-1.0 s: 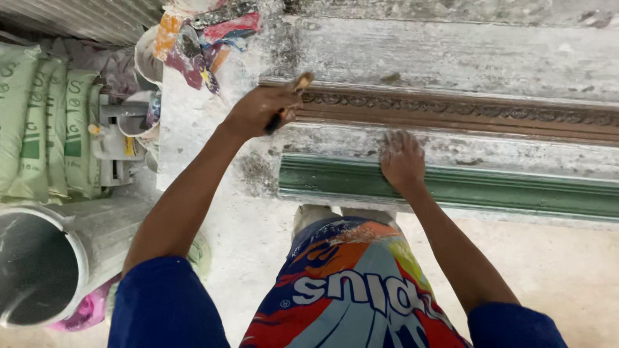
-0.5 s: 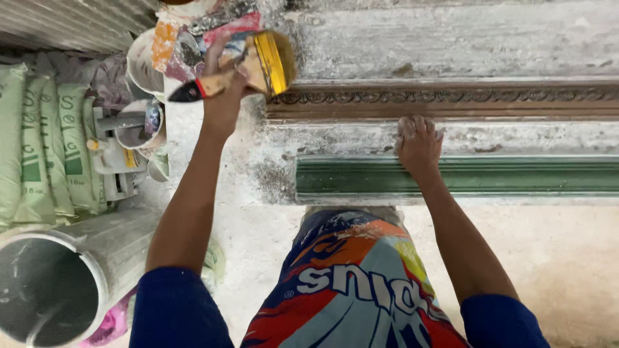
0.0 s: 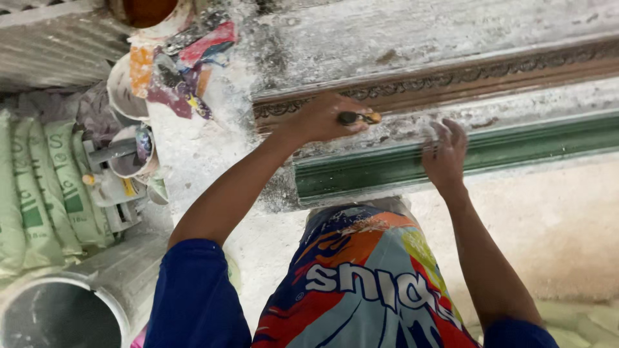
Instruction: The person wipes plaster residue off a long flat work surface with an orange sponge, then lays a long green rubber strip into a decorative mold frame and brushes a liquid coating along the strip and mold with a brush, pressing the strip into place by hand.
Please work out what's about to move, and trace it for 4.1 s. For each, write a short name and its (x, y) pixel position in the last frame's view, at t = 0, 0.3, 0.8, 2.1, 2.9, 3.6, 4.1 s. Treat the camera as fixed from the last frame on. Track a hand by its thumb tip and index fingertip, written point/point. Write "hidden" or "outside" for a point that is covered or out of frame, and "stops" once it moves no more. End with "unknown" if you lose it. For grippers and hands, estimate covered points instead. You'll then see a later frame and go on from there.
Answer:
paintbrush with black-tipped wooden handle: (359, 118) (393, 171) (282, 203) outside outside outside outside
left hand: (364, 131)/(370, 113) (391, 182)/(398, 174) (281, 203)/(292, 200) outside outside outside outside
right hand: (430, 141)/(434, 123) (473, 176)/(483, 162) (486, 176)/(514, 172) outside outside outside outside

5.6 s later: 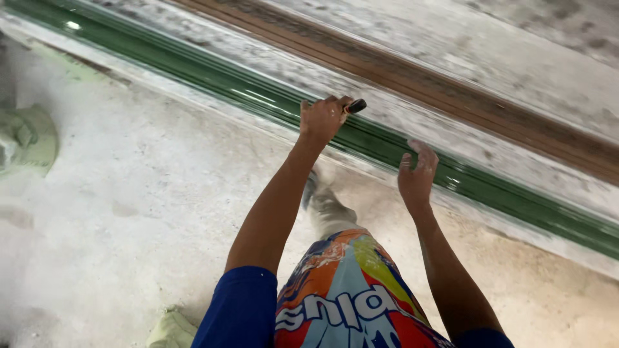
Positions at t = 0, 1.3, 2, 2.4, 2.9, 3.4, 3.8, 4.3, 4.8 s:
paintbrush with black-tipped wooden handle: (349, 108) (51, 10) outside (85, 3) (245, 49) (366, 85) (452, 122) (567, 176) outside
left hand: (346, 110)/(348, 99) (45, 14)/outside outside (77, 2)/outside (232, 51)/(252, 49) (356, 91)/(358, 77) (441, 129)/(442, 112) (561, 182)/(562, 170) outside
right hand: (408, 156)/(411, 144) (205, 71)/(217, 67) (245, 84)/(267, 82) (241, 81)/(266, 83) (231, 82)/(245, 76) (331, 167)/(342, 161) (407, 208)/(419, 203) (542, 247)/(554, 242) outside

